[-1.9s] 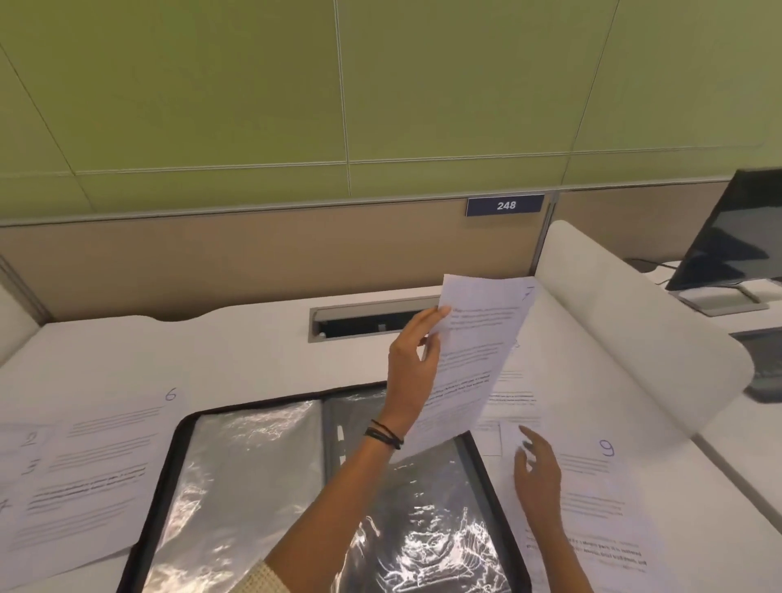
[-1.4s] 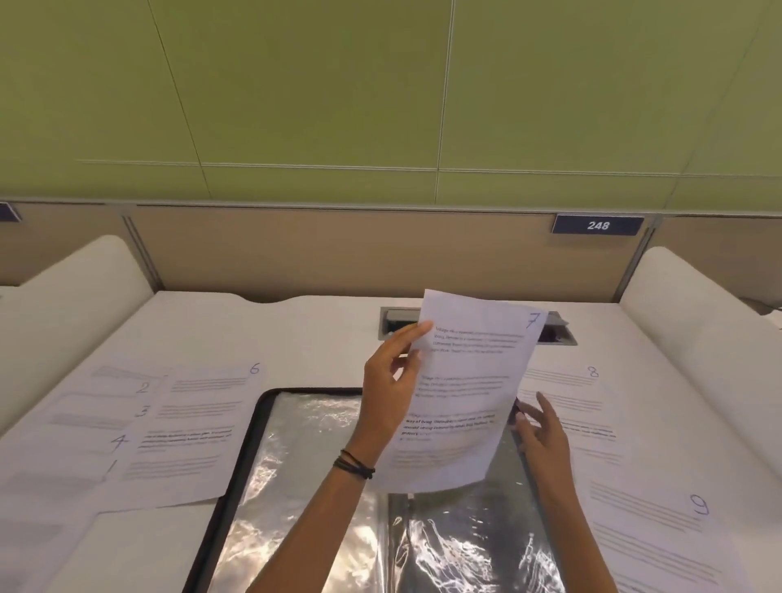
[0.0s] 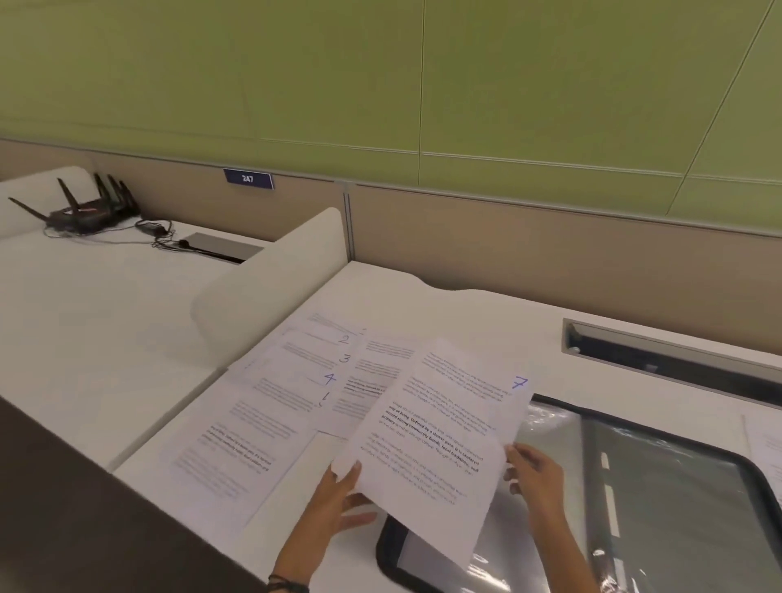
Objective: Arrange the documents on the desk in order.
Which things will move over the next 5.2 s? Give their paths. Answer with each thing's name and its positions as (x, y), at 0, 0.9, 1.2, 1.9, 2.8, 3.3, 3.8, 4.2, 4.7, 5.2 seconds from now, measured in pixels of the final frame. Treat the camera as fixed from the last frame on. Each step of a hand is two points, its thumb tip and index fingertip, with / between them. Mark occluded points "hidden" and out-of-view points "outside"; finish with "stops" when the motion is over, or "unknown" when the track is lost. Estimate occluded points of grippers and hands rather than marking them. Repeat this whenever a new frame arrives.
printed sheet numbered 7: (436, 440) (373, 417) (377, 415) (366, 409) stops
printed sheet numbered 8: (767, 450) (767, 450) (767, 450) (767, 450) (767, 450) (767, 450) outside outside outside outside
left hand: (367, 463)/(361, 450) (342, 451)/(328, 434) (346, 451)/(334, 436) (317, 462)/(300, 447) (539, 477)/(539, 454) (676, 537)/(698, 518) (686, 519)/(661, 479) (679, 513)/(653, 481) (672, 514)/(653, 504) (669, 505)/(648, 505)
right hand: (508, 449)/(504, 446) (479, 471)/(469, 462) (481, 472)/(470, 462) (526, 472)/(517, 448) outside outside outside outside outside outside

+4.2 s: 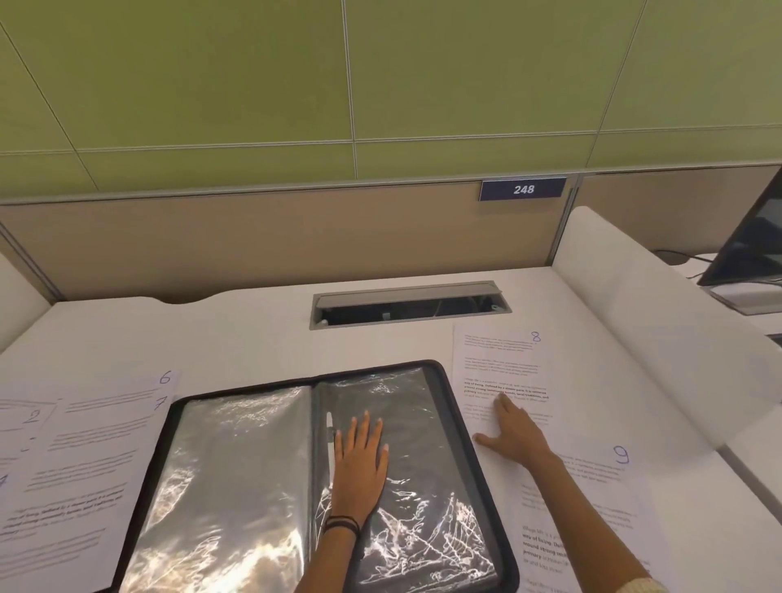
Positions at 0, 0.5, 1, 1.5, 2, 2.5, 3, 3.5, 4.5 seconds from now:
printed sheet numbered 8: (503, 380) (513, 372) (487, 348) (439, 339) (397, 383) (386, 433) (363, 432) (303, 454) (109, 527)
left hand: (385, 444)/(379, 421) (386, 445)/(384, 440) (384, 438)/(383, 442) (420, 438)/(418, 444) (371, 397)/(388, 395) (338, 410)/(371, 409) (317, 450)/(321, 433) (240, 476)/(241, 459) (37, 534)/(34, 510)
right hand: (473, 432)/(498, 392) (501, 398)/(501, 397) (473, 360)/(480, 356) (450, 356)/(455, 343) (406, 402)/(399, 385) (368, 470)/(365, 439) (403, 443)/(402, 421) (356, 445)/(358, 411) (154, 534)/(158, 516)

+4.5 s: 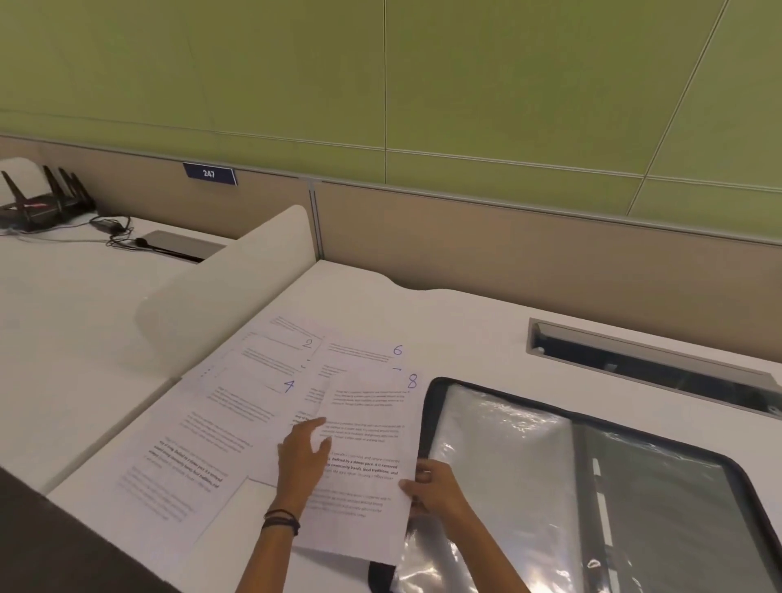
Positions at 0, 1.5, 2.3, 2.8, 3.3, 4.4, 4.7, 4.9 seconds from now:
printed sheet numbered 8: (360, 459) (325, 443) stops
printed sheet numbered 9: outside outside outside outside outside outside (625, 579) (541, 552)
left hand: (327, 440)/(324, 420) (503, 473)/(501, 448) (692, 592)/(672, 541) (696, 592)/(671, 539) (682, 581)/(667, 539) (681, 540)/(706, 552) (567, 517)/(572, 499) (493, 499)/(496, 485)
right hand: (402, 486)/(401, 471) (560, 502)/(549, 477) outside outside outside (655, 564)/(641, 533) (564, 545)/(547, 511) (551, 514)/(541, 487)

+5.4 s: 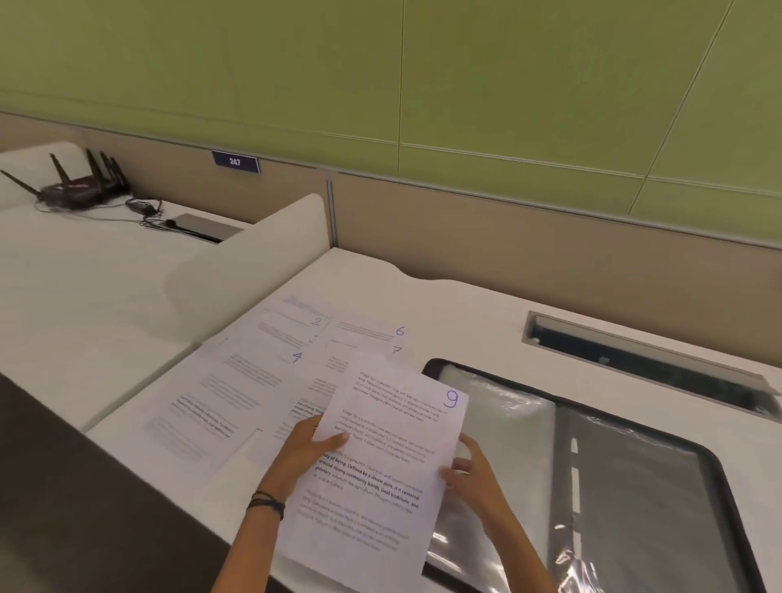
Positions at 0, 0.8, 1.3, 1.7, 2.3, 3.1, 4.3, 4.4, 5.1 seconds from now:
printed sheet numbered 9: (376, 471) (311, 449) (324, 432) stops
black zip folder with clear sleeves: (560, 495) (560, 495) (560, 495) (560, 495) (550, 497) (552, 507) (542, 508) stops
left hand: (350, 435)/(349, 423) (299, 410)/(287, 398) (323, 403)/(315, 378) (412, 440)/(410, 424) (432, 430)/(430, 429) (439, 432)/(429, 402) (466, 457)/(472, 448) (467, 458)/(472, 450) (466, 460)/(469, 438)
right hand: (441, 475)/(450, 438) (425, 441)/(416, 425) (455, 453)/(455, 439) (456, 455)/(455, 438) (489, 442)/(489, 420) (462, 468)/(466, 449) (567, 498)/(557, 486) (586, 509)/(577, 495) outside/(730, 571)

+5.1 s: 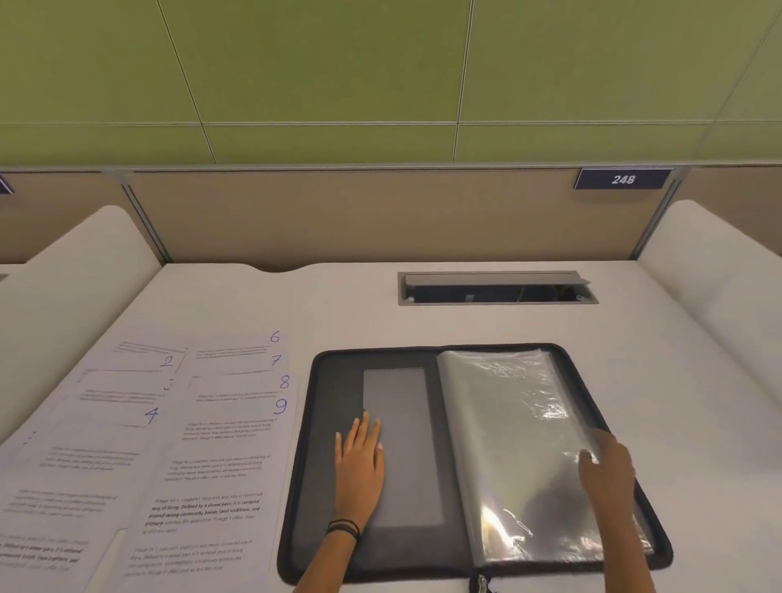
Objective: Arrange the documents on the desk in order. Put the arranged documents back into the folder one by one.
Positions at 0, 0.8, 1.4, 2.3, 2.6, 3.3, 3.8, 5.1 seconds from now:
black zip folder with clear sleeves: (455, 450) (448, 457) (442, 448) (444, 430) (446, 430) (444, 418) (444, 408) (465, 394)
left hand: (378, 443)/(376, 419) (480, 465)/(449, 424) (472, 442)/(452, 413) (483, 405)/(475, 389) (484, 421)/(471, 389) (462, 424)/(447, 400) (454, 426)/(453, 400) (254, 408)/(265, 395)
right hand: (588, 460)/(592, 437) (586, 436)/(581, 425) (614, 446)/(604, 441) (589, 508)/(590, 511) (586, 513)/(578, 509) (584, 447)/(600, 448) (588, 451)/(608, 438) (382, 411)/(386, 384)

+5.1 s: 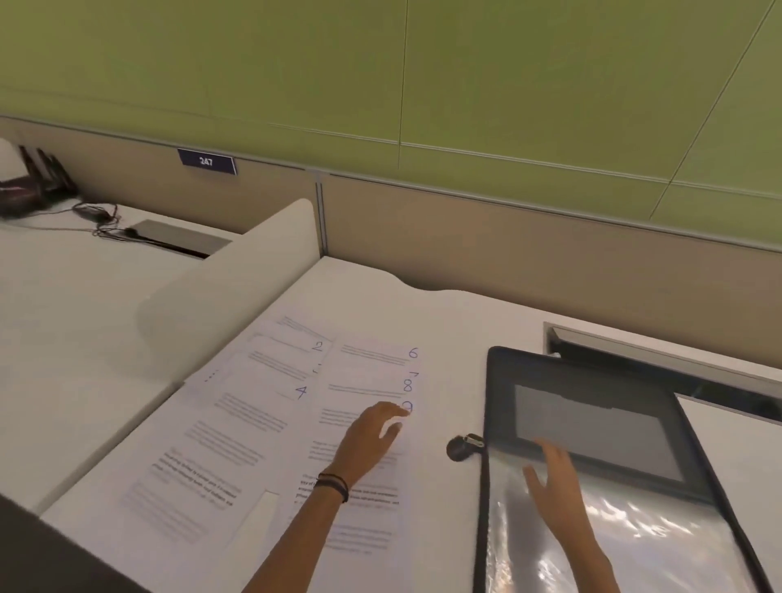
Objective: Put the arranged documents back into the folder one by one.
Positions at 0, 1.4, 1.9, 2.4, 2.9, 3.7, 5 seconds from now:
printed sheet numbered 1: (302, 328) (302, 328) (307, 331) (309, 330) (306, 316) (294, 235) (404, 408)
left hand: (398, 422)/(409, 413) (281, 326)/(274, 313) (291, 318)/(278, 313) (292, 315)/(277, 309) (292, 279)/(284, 281) (293, 187)/(291, 185) (437, 346)/(440, 336)
right hand: (526, 473)/(533, 445) (371, 359)/(396, 351) (312, 374)/(319, 357) (300, 401)/(305, 391) (307, 406)/(314, 397) (320, 322)/(331, 324) (487, 424)/(481, 416)

